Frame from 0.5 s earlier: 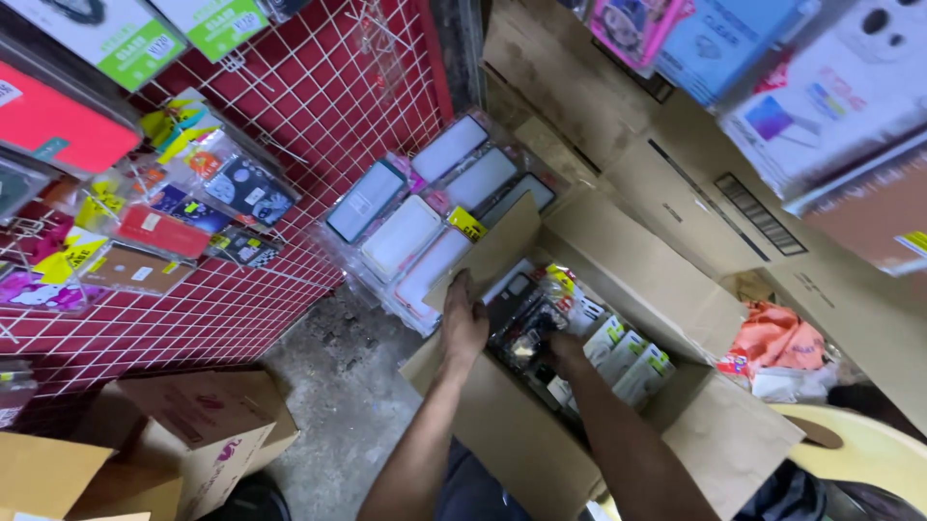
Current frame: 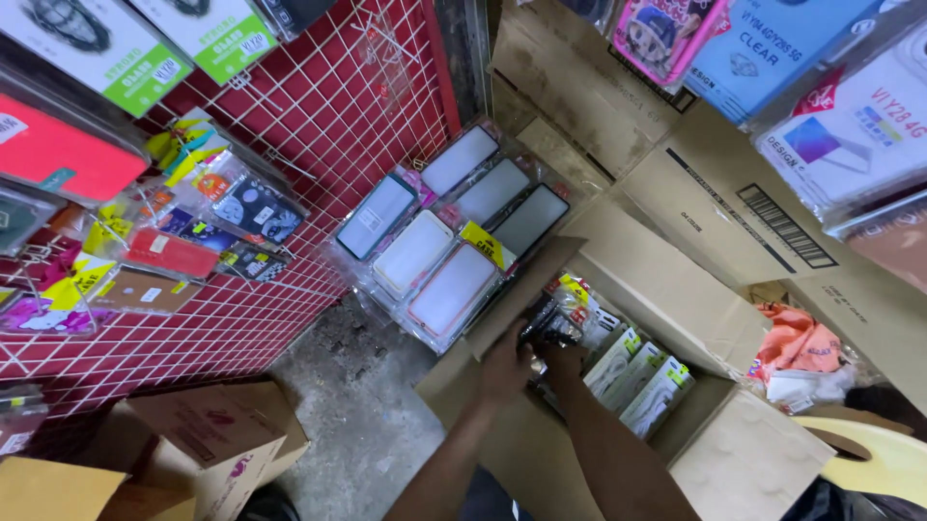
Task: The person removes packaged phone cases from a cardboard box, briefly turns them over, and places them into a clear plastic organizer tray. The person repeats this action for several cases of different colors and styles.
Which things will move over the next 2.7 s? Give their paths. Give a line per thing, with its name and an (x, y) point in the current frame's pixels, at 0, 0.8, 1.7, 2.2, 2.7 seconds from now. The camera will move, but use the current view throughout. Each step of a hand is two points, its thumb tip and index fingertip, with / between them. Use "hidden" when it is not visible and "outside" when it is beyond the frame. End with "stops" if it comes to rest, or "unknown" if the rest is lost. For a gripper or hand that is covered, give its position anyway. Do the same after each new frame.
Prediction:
packaged phone case with checkered back: (552, 324) (591, 350) (566, 348) (561, 350) (554, 340)
left hand: (526, 348)/(520, 320) (548, 379)/(538, 342) (564, 451)/(550, 392) (530, 435)/(525, 395) (515, 418)/(513, 404)
right hand: (549, 337)/(558, 343) (595, 361)/(601, 354) (596, 348)/(562, 304) (616, 323)/(532, 302) (606, 322)/(525, 311)

